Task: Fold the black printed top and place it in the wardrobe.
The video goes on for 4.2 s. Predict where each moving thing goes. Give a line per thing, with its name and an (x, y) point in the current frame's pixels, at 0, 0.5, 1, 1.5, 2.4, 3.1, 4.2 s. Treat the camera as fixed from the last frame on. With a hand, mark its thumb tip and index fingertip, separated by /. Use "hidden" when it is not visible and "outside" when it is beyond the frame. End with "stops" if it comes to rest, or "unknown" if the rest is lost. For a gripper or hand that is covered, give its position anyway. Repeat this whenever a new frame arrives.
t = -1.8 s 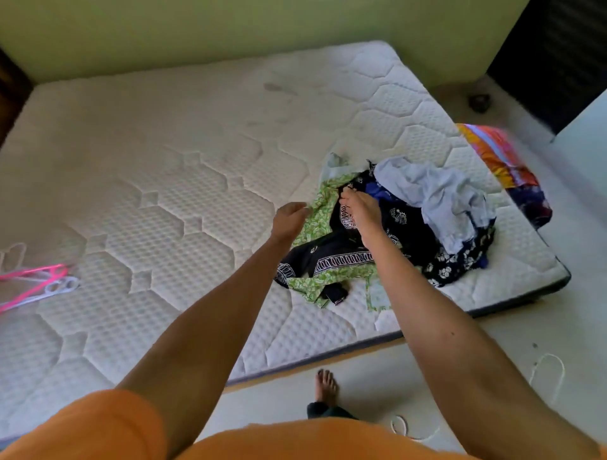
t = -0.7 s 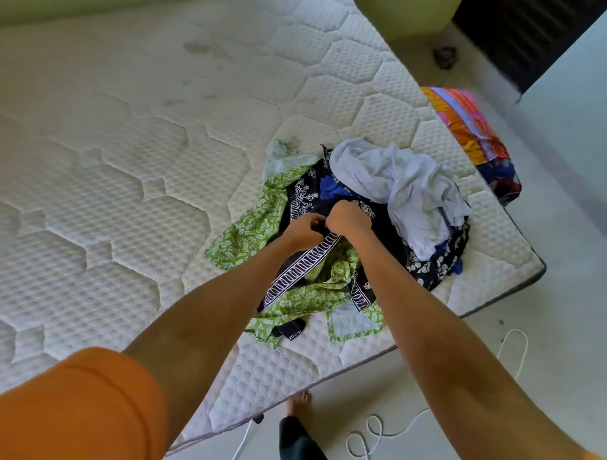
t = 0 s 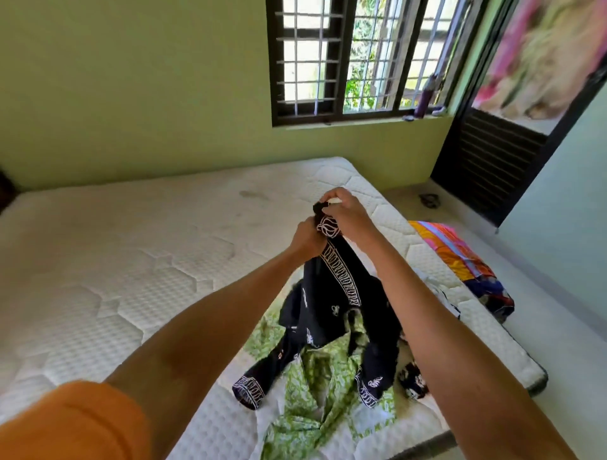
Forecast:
black top with white embroidery: (334, 294) (272, 268) outside outside hidden outside outside
left hand: (321, 227)/(321, 228) (265, 123)/(259, 102) outside outside unknown
right hand: (324, 209)/(318, 202) (287, 146)/(277, 144) (113, 43)/(89, 47) outside unknown

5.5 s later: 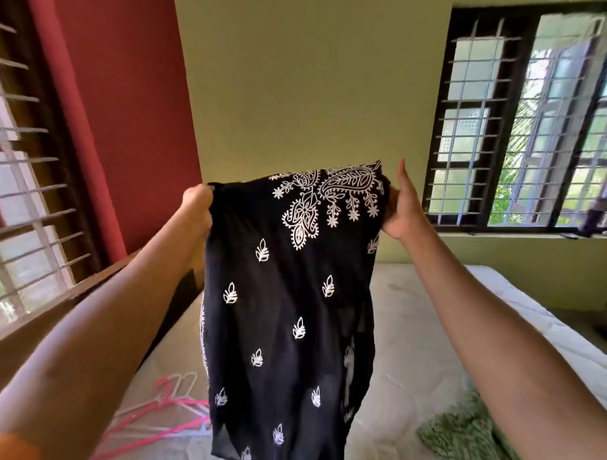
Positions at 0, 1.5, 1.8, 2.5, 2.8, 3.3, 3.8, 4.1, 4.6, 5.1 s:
black top with white embroidery: (289, 304) (302, 338) (309, 318) (319, 294) (315, 359) (314, 427) (311, 434) (314, 433) (306, 426) (308, 428)
left hand: (214, 191)/(217, 190) (219, 260)/(224, 260) (253, 242)/(255, 237) (250, 281)/(248, 278) (235, 397)/(238, 395) outside (262, 445)/(255, 446) (246, 426)/(240, 425) (239, 405)/(247, 409) (252, 413)/(259, 409)
right hand: (382, 167)/(354, 186) (373, 256)/(376, 252) (368, 232)/(371, 233) (386, 281)/(386, 275) (387, 396)/(380, 398) outside (295, 453)/(297, 450) (254, 419)/(261, 405) (251, 400)/(254, 401) (258, 389)/(274, 383)

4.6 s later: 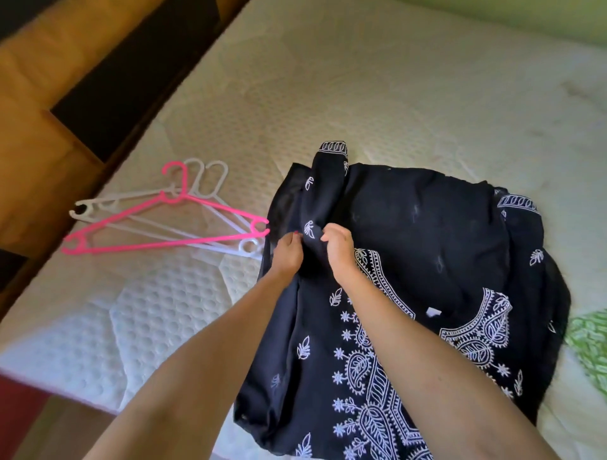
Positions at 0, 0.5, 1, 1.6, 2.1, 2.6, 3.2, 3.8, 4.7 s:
black top with white embroidery: (408, 299) (409, 301) (401, 310) (403, 312) (401, 317) (402, 314) (404, 316) (404, 311) (390, 308)
left hand: (296, 234)/(306, 239) (319, 255)/(331, 252) (316, 310)/(325, 277) (374, 324)/(364, 305) (370, 346)/(376, 304) (368, 345)/(374, 302) (373, 326)/(360, 306) (362, 340)/(341, 284) (477, 377)/(498, 320)
right hand: (319, 237)/(326, 242) (331, 221)/(355, 214) (392, 343)/(390, 342) (442, 317)/(448, 316) (427, 364)/(435, 364) (409, 379)/(421, 377) (457, 356)/(449, 352) (445, 417)/(439, 392) (519, 333)/(515, 317)

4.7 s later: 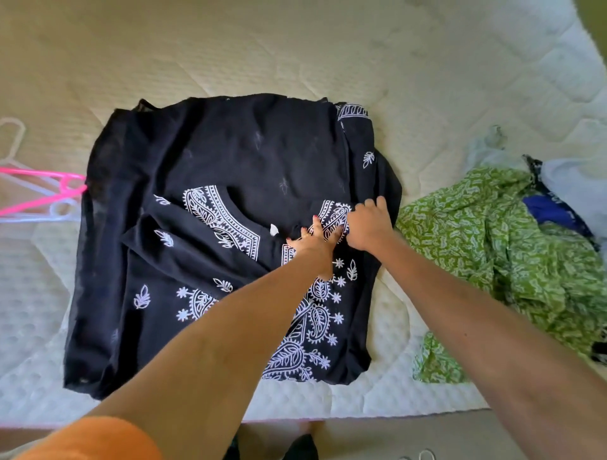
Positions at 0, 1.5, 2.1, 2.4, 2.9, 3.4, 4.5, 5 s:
black top with white embroidery: (237, 237) (228, 238) (230, 239) (224, 240) (218, 244) (227, 241) (214, 236) (218, 236)
left hand: (323, 278)/(338, 224) (315, 235)/(305, 221) (254, 276)/(261, 285) (228, 263)/(261, 286) (165, 273)/(176, 293) (144, 277)/(141, 273) (136, 273)/(135, 260) (231, 355)/(232, 317)
right hand: (352, 229)/(351, 217) (296, 302)/(315, 292) (256, 260)/(256, 267) (234, 298)/(245, 299) (180, 312)/(160, 299) (151, 243)/(163, 243) (185, 208)/(188, 199) (253, 335)/(266, 306)

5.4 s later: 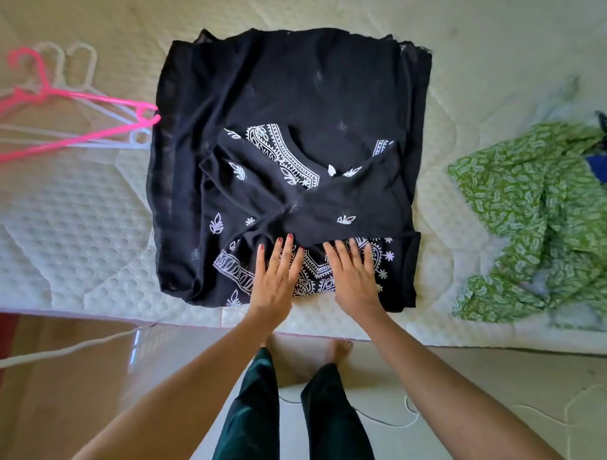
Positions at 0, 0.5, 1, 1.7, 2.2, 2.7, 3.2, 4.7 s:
black top with white embroidery: (289, 171) (291, 163) (299, 183) (301, 178) (303, 170) (302, 166) (300, 180) (302, 187)
left hand: (281, 286)/(300, 243) (282, 272)/(283, 239) (293, 307)/(299, 275) (222, 304)/(231, 293) (268, 261)/(266, 246) (233, 265)/(239, 228) (315, 252)/(300, 225) (407, 153)/(394, 130)
right hand: (345, 283)/(331, 241) (366, 257)/(352, 236) (386, 286)/(366, 276) (402, 261)/(396, 251) (356, 245)/(368, 247) (369, 272)/(351, 245) (358, 213)/(360, 214) (408, 106)/(416, 115)

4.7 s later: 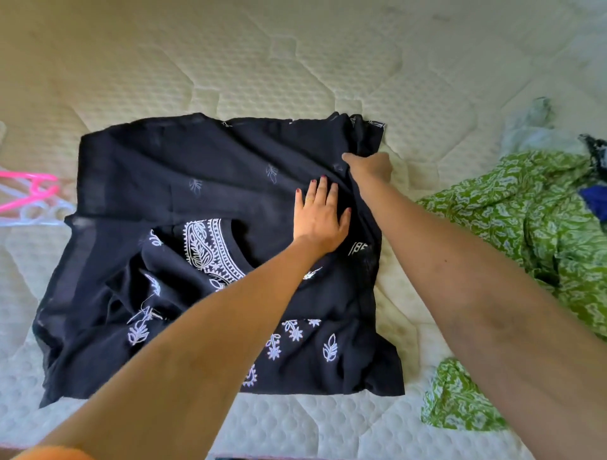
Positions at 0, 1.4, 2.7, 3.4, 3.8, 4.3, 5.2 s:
black top with white embroidery: (226, 254) (231, 253) (246, 262) (237, 275) (243, 267) (236, 253) (239, 241)
left hand: (346, 207)/(331, 181) (331, 261)/(331, 239) (211, 336)/(213, 316) (146, 403)/(153, 374) (183, 419)/(201, 360) (130, 349)/(160, 334) (194, 341)/(216, 309)
right hand: (344, 153)/(358, 160) (372, 272)/(385, 278) (230, 390)/(238, 355) (185, 410)/(187, 390) (299, 434)/(285, 369) (327, 349)/(315, 344) (364, 308)/(364, 290)

